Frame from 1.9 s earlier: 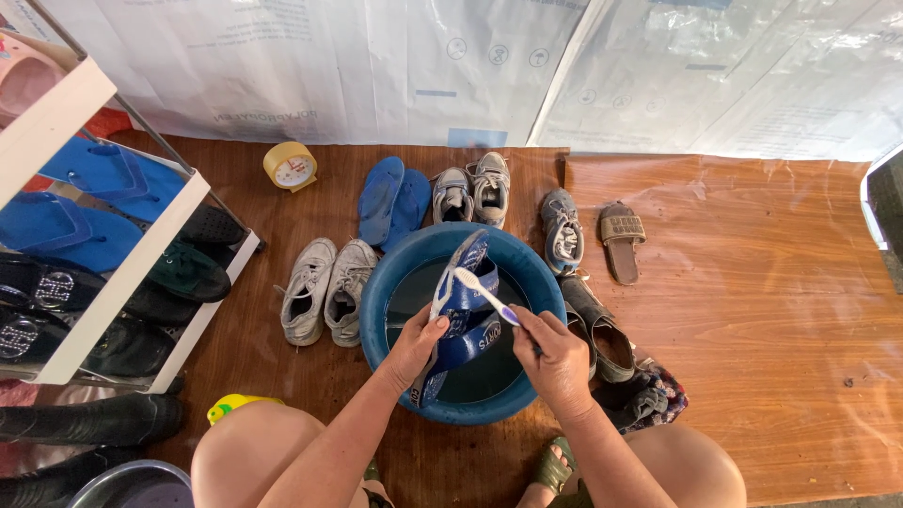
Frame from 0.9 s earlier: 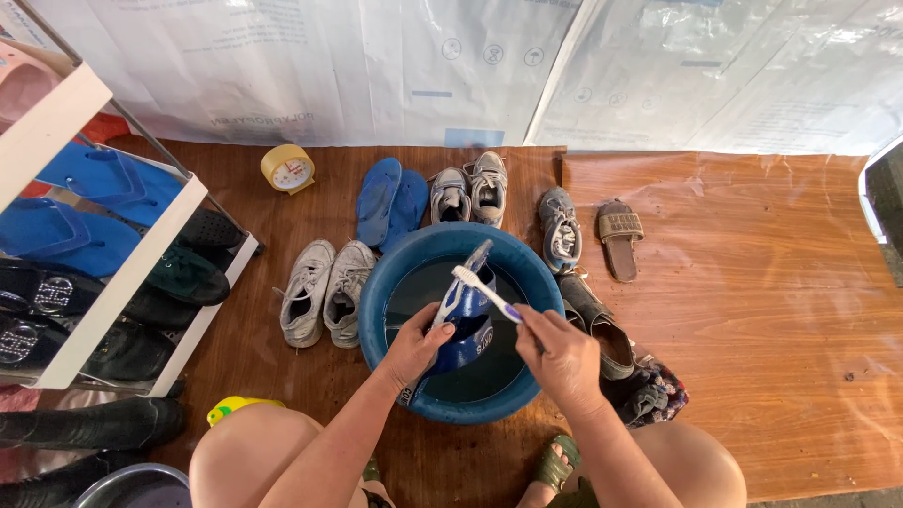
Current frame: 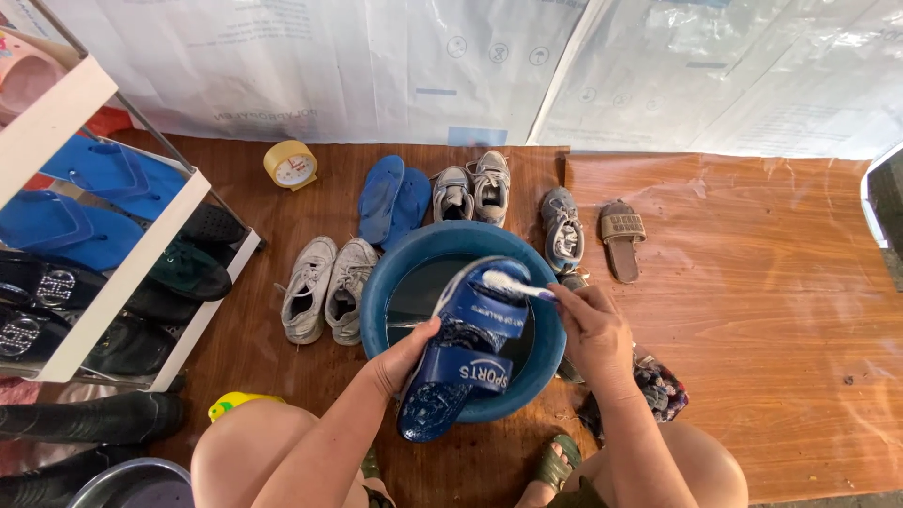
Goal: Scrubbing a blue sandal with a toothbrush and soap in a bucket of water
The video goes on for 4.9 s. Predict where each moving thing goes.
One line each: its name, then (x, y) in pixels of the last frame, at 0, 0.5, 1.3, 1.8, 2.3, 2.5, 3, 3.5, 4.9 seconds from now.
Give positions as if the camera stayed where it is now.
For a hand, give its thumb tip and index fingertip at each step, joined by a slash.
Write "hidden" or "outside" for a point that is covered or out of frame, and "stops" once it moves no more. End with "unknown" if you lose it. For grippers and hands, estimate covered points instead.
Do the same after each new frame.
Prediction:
blue sports slide sandal: (463, 347) (450, 332) (456, 327) (438, 315) (444, 321) (451, 324) (451, 320) (439, 310) (425, 289)
white and purple toothbrush: (531, 291) (539, 282) (491, 306) (524, 286) (504, 290) (498, 298) (497, 297) (514, 287) (474, 314)
left hand: (429, 307)/(459, 332) (414, 285)/(471, 305) (447, 290)/(453, 301) (374, 287)/(447, 292) (383, 284)/(452, 295) (409, 295)/(448, 307) (448, 300)/(454, 298) (390, 281)/(448, 287) (421, 284)/(408, 273)
right hand: (560, 304)/(547, 288) (567, 301)/(561, 283) (527, 317)/(516, 302) (548, 309)/(539, 294) (525, 315)/(516, 299) (526, 317)/(515, 300) (529, 317)/(516, 302) (538, 311)/(532, 297) (504, 334)/(501, 325)

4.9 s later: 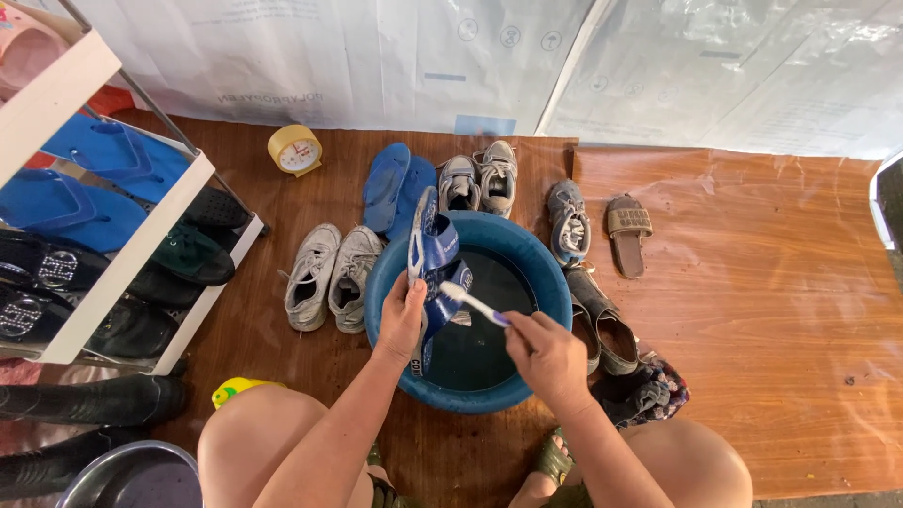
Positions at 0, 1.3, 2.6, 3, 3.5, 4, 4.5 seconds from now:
blue sports slide sandal: (430, 279) (419, 283) (422, 285) (422, 288) (424, 283) (417, 288) (415, 290)
white and purple toothbrush: (480, 306) (477, 323) (480, 298) (492, 294) (485, 297) (449, 328) (491, 298)
left hand: (427, 275)/(413, 263) (364, 270)/(411, 255) (384, 255)/(388, 254) (368, 265)/(408, 259) (388, 257)/(399, 257) (386, 270)/(402, 265) (367, 264)/(397, 257)
right hand: (509, 328)/(506, 318) (483, 345)/(468, 350) (503, 332)/(501, 316) (508, 327)/(500, 319) (499, 334)/(491, 325) (479, 354)/(476, 334) (506, 331)/(506, 317)

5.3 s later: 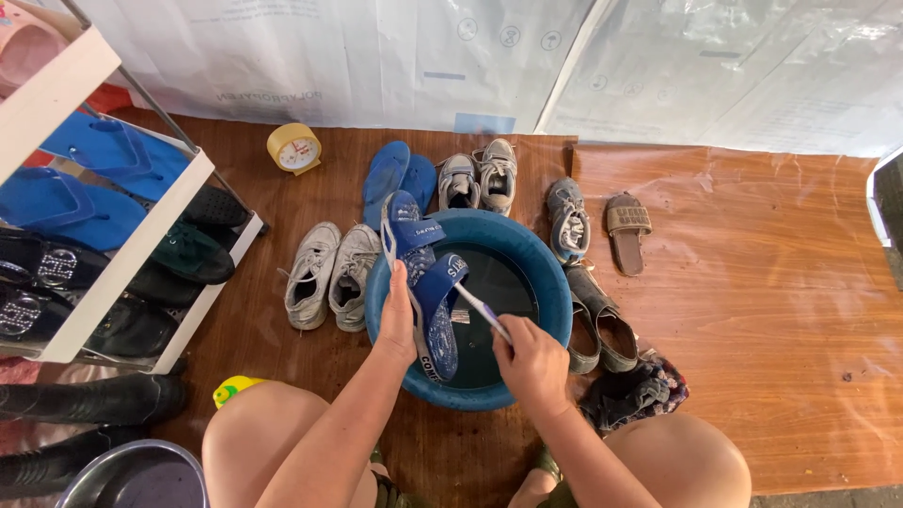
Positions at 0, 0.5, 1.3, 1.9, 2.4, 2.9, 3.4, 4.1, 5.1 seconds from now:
white and purple toothbrush: (480, 308) (454, 328) (467, 314) (489, 294) (470, 321) (457, 324) (483, 297) (485, 303) (497, 285)
left hand: (395, 251)/(398, 260) (385, 266)/(398, 268) (364, 251)/(393, 255) (357, 265)/(381, 262) (391, 267)/(405, 256) (377, 266)/(393, 257) (358, 254)/(395, 252) (375, 257)/(433, 259) (361, 243)/(393, 258)
right hand: (501, 328)/(500, 322) (482, 342)/(487, 348) (495, 337)/(488, 349) (507, 316)/(506, 324) (487, 338)/(492, 334) (478, 341)/(483, 340) (509, 320)/(508, 321) (504, 325)/(505, 324) (517, 316)/(515, 320)

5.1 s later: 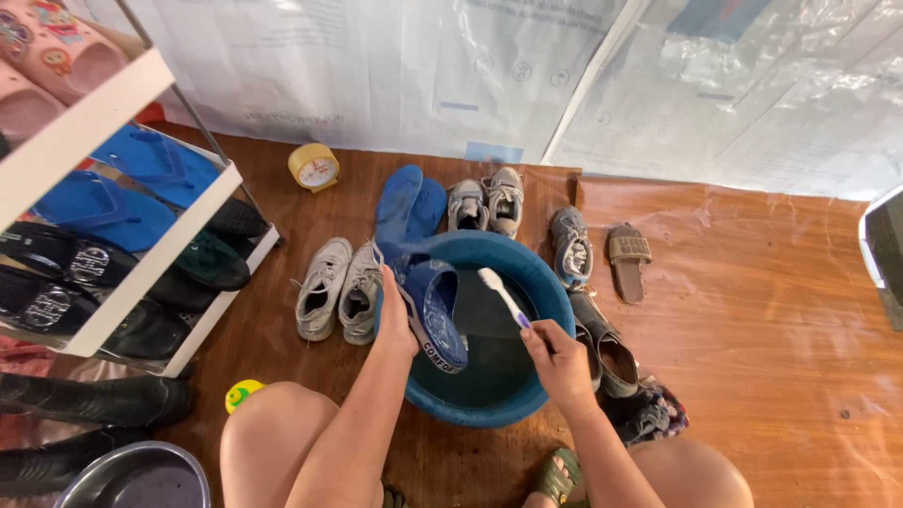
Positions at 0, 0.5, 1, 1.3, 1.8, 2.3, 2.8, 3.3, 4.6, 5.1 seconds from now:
blue sports slide sandal: (420, 299) (434, 305) (424, 297) (425, 298) (426, 300) (433, 290) (448, 303) (449, 314) (463, 315) (472, 312)
white and purple toothbrush: (508, 301) (478, 310) (457, 300) (455, 309) (459, 303) (465, 297) (491, 263) (492, 265) (508, 258) (514, 258)
left hand: (383, 253)/(409, 271) (441, 253)/(431, 277) (426, 261)/(425, 281) (417, 262)/(425, 282) (408, 262)/(419, 280) (428, 285)/(430, 264) (467, 327)/(442, 286) (473, 345)/(431, 291) (474, 357)/(445, 288) (478, 373)/(458, 283)
right hand: (526, 330)/(524, 334) (510, 309)/(512, 305) (492, 295)/(486, 285) (489, 302)/(480, 294) (493, 297)/(484, 291) (496, 299)/(487, 294) (520, 277)/(516, 273) (517, 279)/(513, 270) (534, 278)/(528, 270) (537, 278)/(524, 288)

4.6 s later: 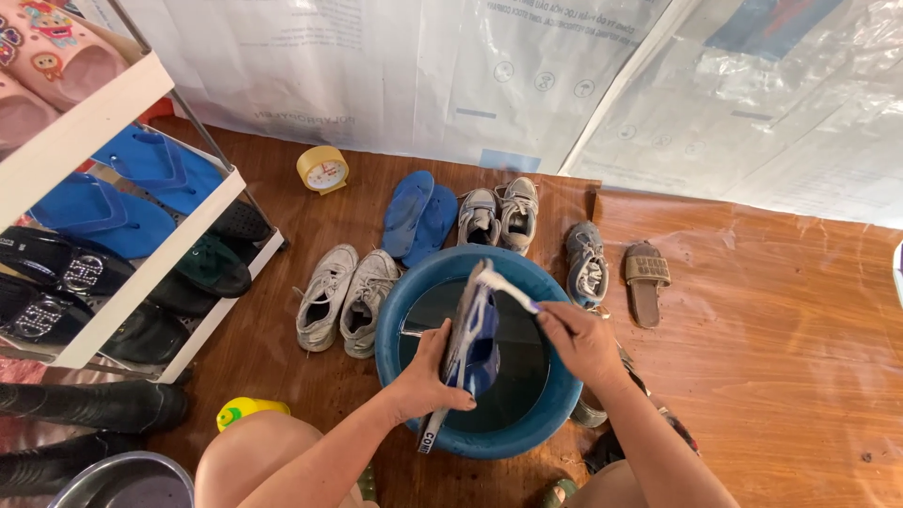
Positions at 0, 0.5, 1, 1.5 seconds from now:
blue sports slide sandal: (466, 353) (476, 352) (447, 345) (457, 353)
white and purple toothbrush: (516, 294) (523, 291) (488, 334) (507, 313)
left hand: (475, 404)/(449, 319) (479, 423)/(462, 316) (471, 385)/(432, 317) (474, 396)/(440, 327)
right hand: (543, 318)/(537, 307) (547, 315)/(532, 323) (522, 344)/(519, 338) (537, 328)/(533, 324)

